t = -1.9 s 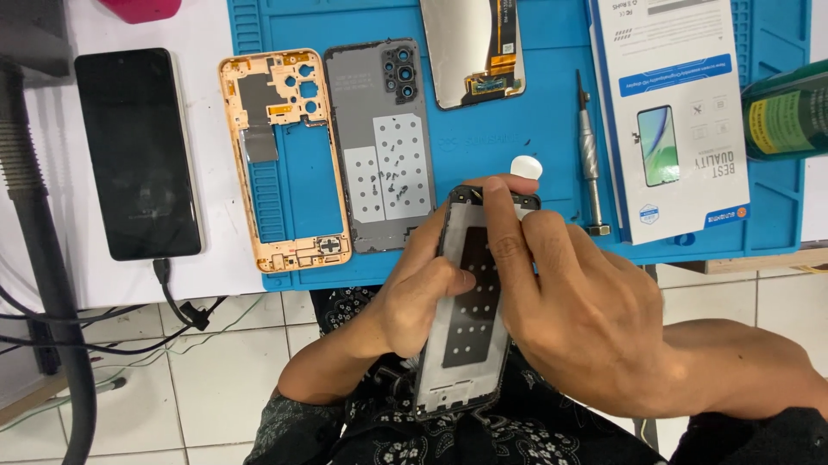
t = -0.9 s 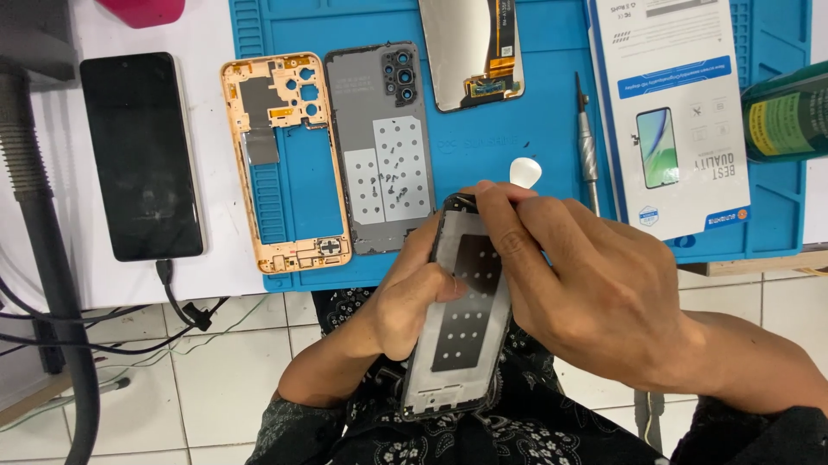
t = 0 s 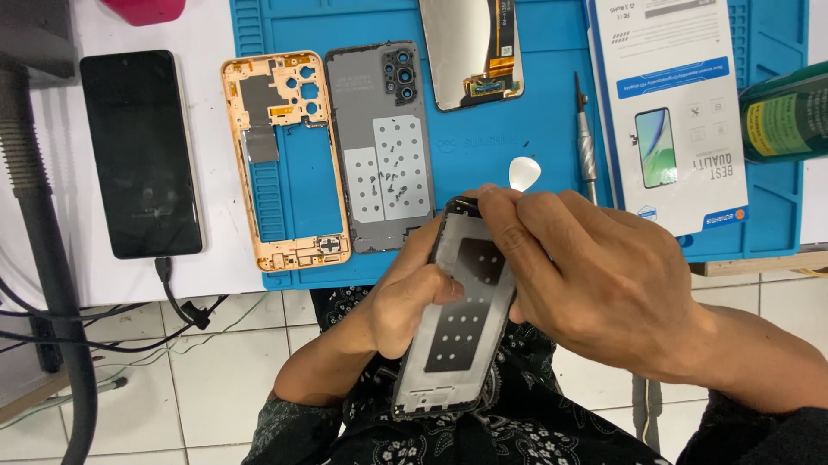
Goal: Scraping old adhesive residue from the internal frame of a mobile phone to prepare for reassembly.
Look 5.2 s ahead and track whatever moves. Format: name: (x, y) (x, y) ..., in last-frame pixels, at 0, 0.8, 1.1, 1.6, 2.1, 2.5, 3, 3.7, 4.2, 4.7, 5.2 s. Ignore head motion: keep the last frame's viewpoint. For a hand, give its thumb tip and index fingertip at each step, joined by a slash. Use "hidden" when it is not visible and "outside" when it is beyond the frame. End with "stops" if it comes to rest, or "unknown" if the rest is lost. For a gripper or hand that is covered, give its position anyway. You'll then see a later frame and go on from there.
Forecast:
phone internal frame with silver plate and black rim: (461, 309) (459, 310) (460, 313) (457, 316) (453, 318) (452, 321) (449, 322) stops
left hand: (462, 279)/(481, 257) (468, 284)/(518, 269) (470, 288)/(518, 284) (474, 287)/(525, 263) (463, 299)/(522, 288) (472, 292)/(522, 284) (464, 299)/(523, 300) (467, 297)/(520, 263) (465, 299)/(519, 283) (463, 300)/(516, 293) (462, 293)/(476, 280)
right hand: (503, 236)/(492, 190) (531, 247)/(500, 201) (532, 253)/(494, 204) (550, 233)/(494, 199) (533, 243)/(491, 205) (559, 219)/(497, 203) (542, 229)/(493, 212) (541, 222)/(495, 204) (530, 228)/(490, 210) (530, 222)/(494, 210) (528, 256)/(487, 216)

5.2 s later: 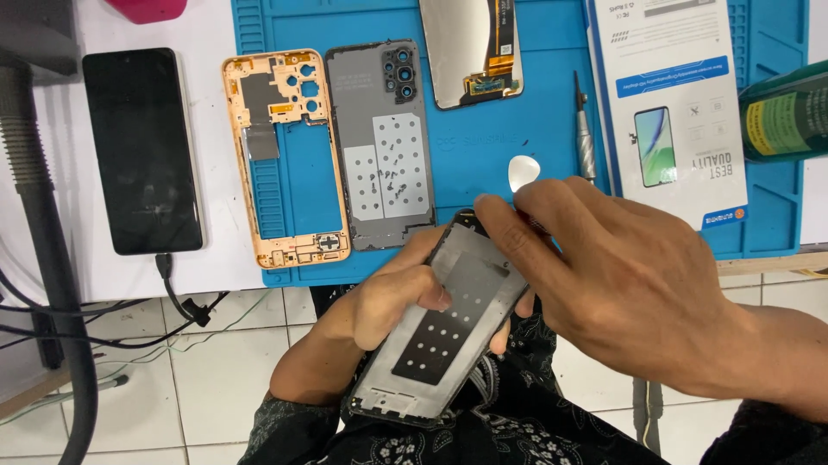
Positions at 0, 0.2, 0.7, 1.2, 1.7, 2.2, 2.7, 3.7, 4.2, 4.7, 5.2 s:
thin red-handled scraping tool: (541, 232) hidden hidden hidden (559, 225) (527, 239) (595, 215) hidden hidden hidden hidden
left hand: (460, 290)/(475, 277) (452, 305)/(509, 303) (458, 298)/(517, 307) (466, 295)/(519, 294) (468, 289)/(516, 261) (460, 280)/(463, 268) (476, 280)/(527, 258) (479, 292)/(514, 285) (472, 299)/(523, 261) (476, 299)/(527, 267) (485, 285)/(531, 262)
right hand: (527, 254)/(486, 213) (519, 219)/(490, 203) (527, 219)/(494, 207) (550, 237)/(496, 207) (540, 236)/(503, 198) (517, 231)/(490, 190) (559, 203)/(513, 185) (538, 269)/(490, 215) (572, 224)/(505, 201) (551, 225)/(503, 201) (577, 258)/(505, 199)

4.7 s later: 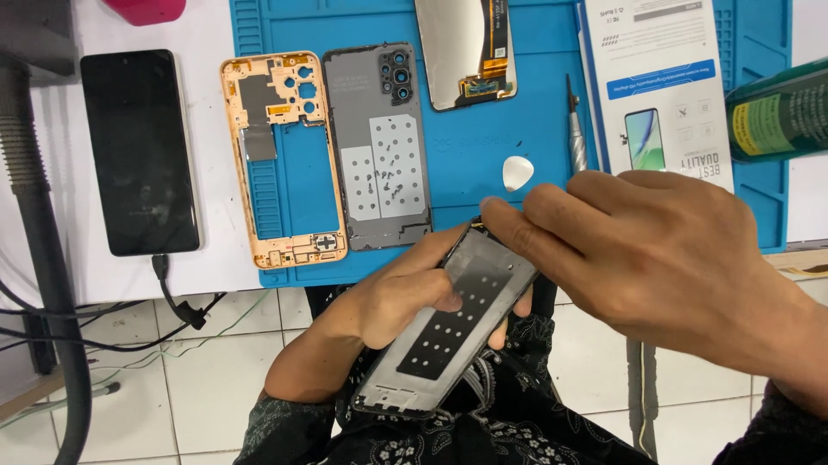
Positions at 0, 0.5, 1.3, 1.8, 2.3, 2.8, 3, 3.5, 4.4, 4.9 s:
phone internal frame with silver plate and black rim: (448, 320) (454, 316) (446, 322) (447, 325) (449, 347) (444, 328) (443, 285) (362, 207) (382, 226) (396, 274)
thin red-handled scraping tool: hidden hidden (612, 210) (645, 223) (596, 205) (613, 229) (687, 216) (541, 273) hidden hidden
left hand: (473, 297)/(523, 264) (482, 283)/(527, 260) (469, 298)/(516, 278) (464, 305)/(562, 262) (468, 325)/(568, 287) (444, 267)/(551, 262) (221, 204)/(398, 174) (287, 189)/(284, 81) (352, 223)/(308, 147) (380, 286)/(315, 231)
right hand: (546, 223)/(499, 200) (571, 257)/(501, 198) (537, 199)/(488, 194) (565, 202)/(564, 183) (510, 206)/(565, 227) (541, 232)/(522, 250) (630, 188)/(592, 202) (503, 274)/(482, 223) (510, 290)/(496, 237) (505, 293)/(498, 236)

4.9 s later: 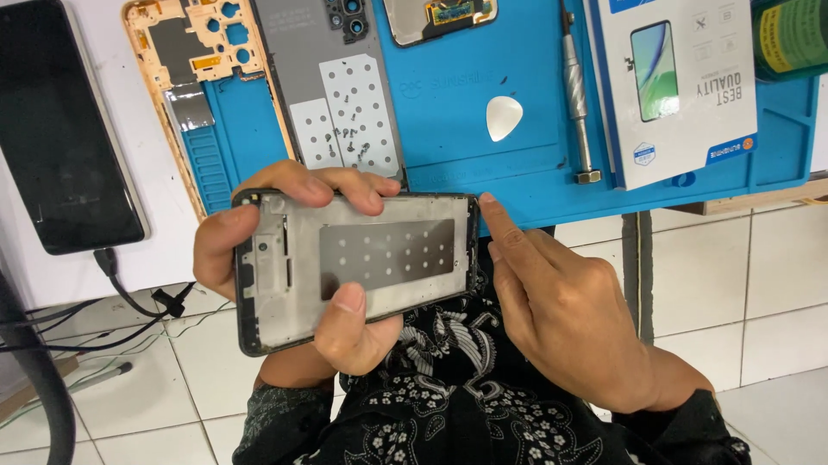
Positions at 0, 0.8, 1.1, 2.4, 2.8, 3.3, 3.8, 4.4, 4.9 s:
phone internal frame with silver plate and black rim: (358, 265) (365, 270) (360, 258) (357, 231) (358, 231) (356, 228) (349, 205) (344, 208) (348, 214)
left hand: (341, 279)/(246, 224) (347, 278)/(255, 232) (348, 266)/(253, 216) (341, 239)/(248, 171) (340, 237)/(250, 168) (337, 234)/(250, 159) (334, 218)/(243, 110) (329, 216)/(244, 116) (331, 219)/(254, 126)
right hand: (497, 259)/(485, 198) (500, 261)/(486, 200) (497, 246)/(485, 199) (499, 240)/(484, 197) (502, 244)/(487, 199) (501, 242)/(486, 201) (531, 231)/(492, 195) (542, 235)/(487, 190) (547, 229)/(493, 190)

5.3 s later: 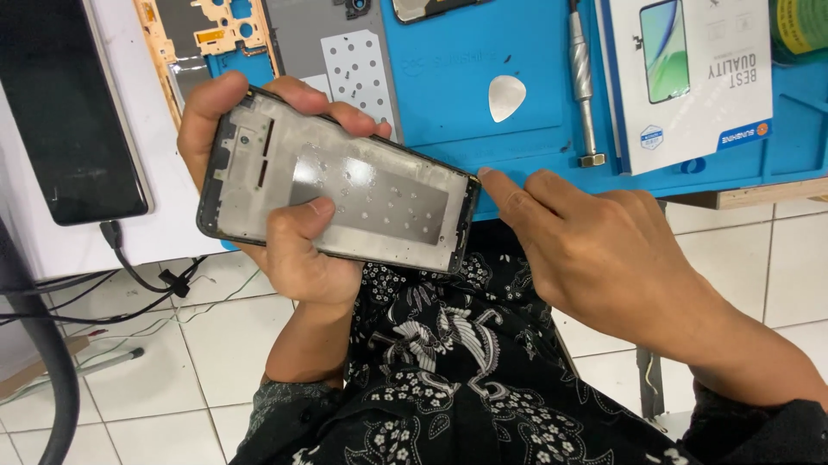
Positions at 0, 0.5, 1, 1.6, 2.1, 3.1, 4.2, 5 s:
left hand: (318, 193)/(237, 93) (320, 199)/(230, 89) (318, 205)/(233, 108) (317, 201)/(237, 111) (317, 201)/(238, 111) (323, 200)/(247, 112) stops
right hand: (530, 214)/(487, 175) (505, 213)/(488, 183) (506, 234)/(483, 177) (520, 224)/(483, 182) (516, 227)/(485, 180) (516, 221)/(488, 177) (502, 216)/(485, 177) (500, 212)/(486, 180)

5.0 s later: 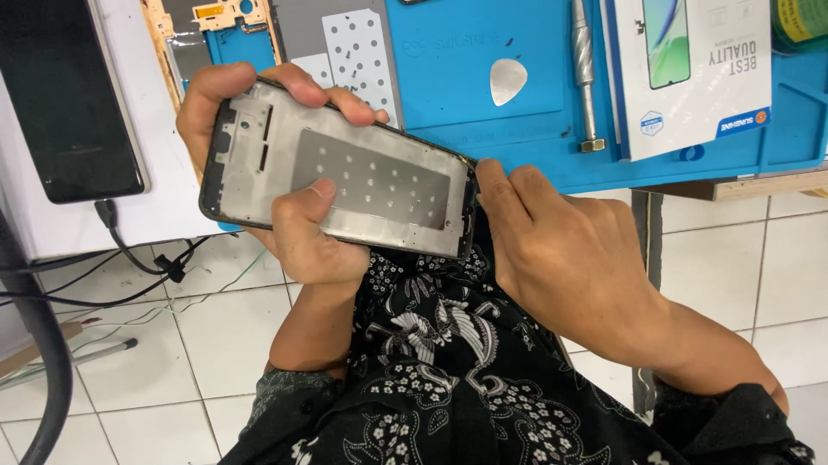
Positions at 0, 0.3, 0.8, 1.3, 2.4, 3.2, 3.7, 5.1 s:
phone internal frame with silver plate and black rim: (338, 173) (340, 174) (339, 173) (349, 159) (347, 159) (342, 161) (344, 160) (351, 160)
left hand: (321, 179)/(246, 84) (323, 176)/(247, 84) (322, 175)/(248, 85) (328, 159)/(248, 52) (329, 165)/(247, 49) (329, 164)/(248, 51) (329, 171)/(248, 48) (334, 171)/(248, 45)
right hand: (499, 199)/(486, 166) (502, 204)/(488, 162) (490, 186)/(497, 193) (521, 216)/(494, 164) (534, 194)/(498, 154) (524, 185)/(501, 162) (520, 189)/(499, 158) (517, 182)/(485, 132)

